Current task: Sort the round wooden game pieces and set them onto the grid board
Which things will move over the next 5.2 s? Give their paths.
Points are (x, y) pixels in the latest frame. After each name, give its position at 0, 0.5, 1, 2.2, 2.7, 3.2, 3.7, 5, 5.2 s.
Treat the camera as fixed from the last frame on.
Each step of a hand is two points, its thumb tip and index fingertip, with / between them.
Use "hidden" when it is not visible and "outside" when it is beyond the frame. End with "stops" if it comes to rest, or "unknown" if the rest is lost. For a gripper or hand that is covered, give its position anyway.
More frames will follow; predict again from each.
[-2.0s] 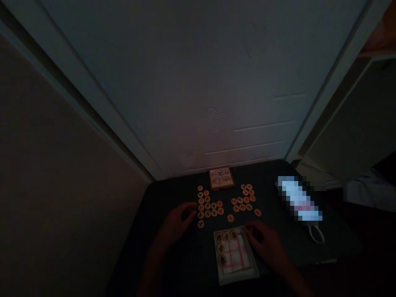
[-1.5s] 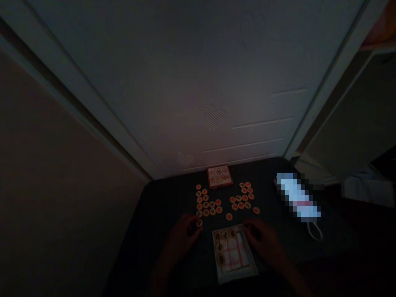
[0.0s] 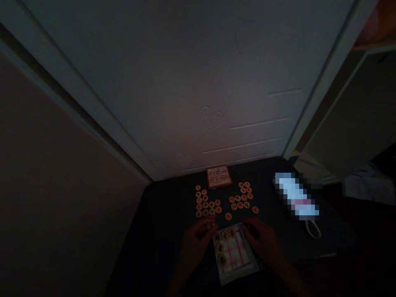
round wooden game piece: (209, 225) (213, 224) (214, 222) (221, 228) (217, 239) (224, 247) (226, 256) (224, 266) (225, 267)
left hand: (215, 227)/(216, 223) (217, 223)/(220, 220) (213, 220)/(217, 217) (222, 233)/(222, 222) (218, 244)/(219, 233) (226, 254)/(228, 243) (220, 275)/(221, 259) (223, 275)/(222, 267) (222, 275)/(222, 267)
right hand: (244, 228)/(242, 224) (245, 228)/(242, 225) (246, 226)/(243, 223) (247, 226)/(244, 222) (248, 229)/(246, 227) (226, 247)/(224, 240) (230, 256)/(226, 257) (231, 261)/(226, 262) (231, 257)/(224, 257)

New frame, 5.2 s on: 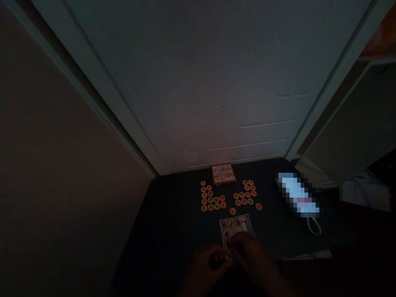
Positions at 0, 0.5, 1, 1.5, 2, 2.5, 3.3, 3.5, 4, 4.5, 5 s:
round wooden game piece: (251, 201) (251, 201) (251, 201) (251, 201) (251, 201) (251, 201) (249, 209) (241, 222) (234, 228) stops
left hand: (227, 265)/(226, 258) (227, 264)/(226, 257) (226, 264)/(226, 257) (226, 262)/(226, 258) (222, 246)/(224, 247) (220, 234)/(221, 235) (219, 230)/(219, 231) (226, 228)/(227, 228) (235, 230)/(232, 231) (236, 231)/(234, 227) (237, 231)/(235, 228)
right hand: (235, 248)/(229, 248) (235, 252)/(230, 252) (235, 245)/(231, 246) (234, 242)/(229, 242) (261, 220)/(257, 216) (252, 205)/(251, 204) (251, 214)/(249, 208) (245, 231)/(240, 222) (240, 237)/(235, 229) (241, 234)/(236, 230) (241, 231)/(237, 228)

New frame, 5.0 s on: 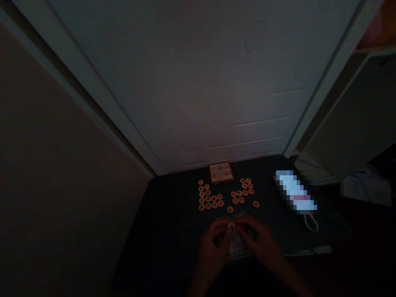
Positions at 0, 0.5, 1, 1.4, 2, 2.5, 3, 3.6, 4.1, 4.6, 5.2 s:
round wooden game piece: (231, 226) (232, 226) (236, 224) (242, 224) (244, 224) (241, 225) (241, 224) (241, 224) (242, 222) stops
left hand: (232, 229)/(232, 227) (232, 230)/(232, 229) (230, 232)/(230, 228) (220, 234)/(221, 230) (218, 234)/(220, 230) (222, 231)/(220, 229) (230, 234)/(231, 226) (240, 230)/(242, 222) (239, 226)/(241, 218) stops
right hand: (237, 229)/(233, 226) (235, 231)/(233, 228) (238, 227)/(236, 226) (243, 223)/(241, 223) (244, 224)/(242, 223) (244, 225)/(241, 225) (243, 225)/(241, 225) (244, 223)/(241, 224) (251, 217)/(247, 219) stops

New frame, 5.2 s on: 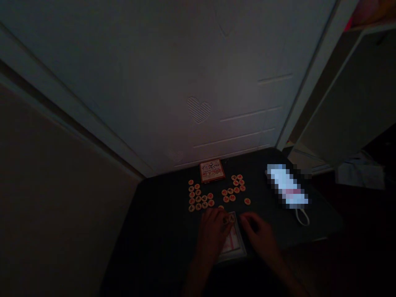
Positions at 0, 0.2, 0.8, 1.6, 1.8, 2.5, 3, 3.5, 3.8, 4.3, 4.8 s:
round wooden game piece: (192, 208) (192, 208) (192, 208) (192, 208) (192, 208) (192, 208) (192, 208) (192, 208) (192, 208) (191, 209) (197, 215)
left hand: (230, 223)/(230, 218) (230, 223)/(230, 219) (225, 225)/(225, 218) (220, 227)/(221, 218) (222, 226)/(221, 218) (205, 226)/(205, 219) (206, 227)/(207, 221) (206, 226)/(208, 221) (198, 221)/(200, 216) (193, 214)/(193, 209) (197, 220)/(196, 212)

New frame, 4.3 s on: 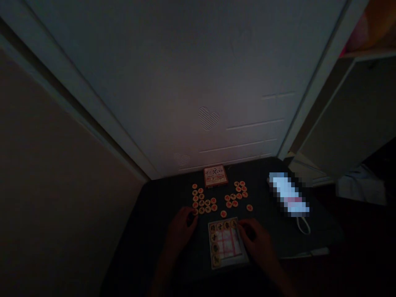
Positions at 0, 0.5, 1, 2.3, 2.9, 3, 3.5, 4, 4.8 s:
round wooden game piece: (195, 212) (201, 218) (215, 227) (221, 236) hidden hidden hidden (226, 252) (226, 258)
left hand: (196, 217)/(197, 213) (201, 223)/(200, 215) (218, 232)/(219, 225) (223, 236)/(223, 235) (225, 249)/(226, 249) (226, 251)/(227, 251) (227, 251)/(231, 254) (227, 268)/(231, 256) (227, 271)/(230, 259)

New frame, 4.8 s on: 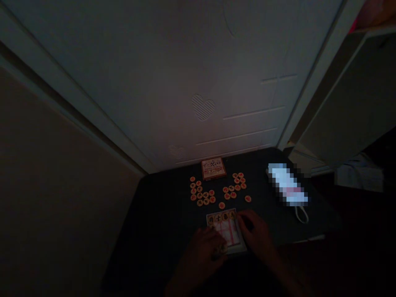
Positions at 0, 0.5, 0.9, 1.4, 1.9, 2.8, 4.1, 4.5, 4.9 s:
round wooden game piece: (200, 202) (200, 202) (200, 202) (199, 203) (198, 208) (202, 216) (233, 221) (234, 223) (234, 230)
left hand: (224, 260)/(228, 248) (225, 258)/(227, 246) (200, 213)/(202, 209) (199, 209)/(200, 204) (201, 211)/(199, 205) (206, 218)/(206, 214) (232, 224)/(234, 220) (232, 227)/(235, 221) (216, 243)/(213, 219)
right hand: (239, 218)/(236, 218) (239, 218)/(236, 218) (240, 218)/(236, 218) (239, 218)/(237, 218) (239, 218)/(236, 217) (239, 218)/(236, 218) (237, 225)/(235, 220) (237, 226)/(235, 222) (235, 230)/(232, 228)

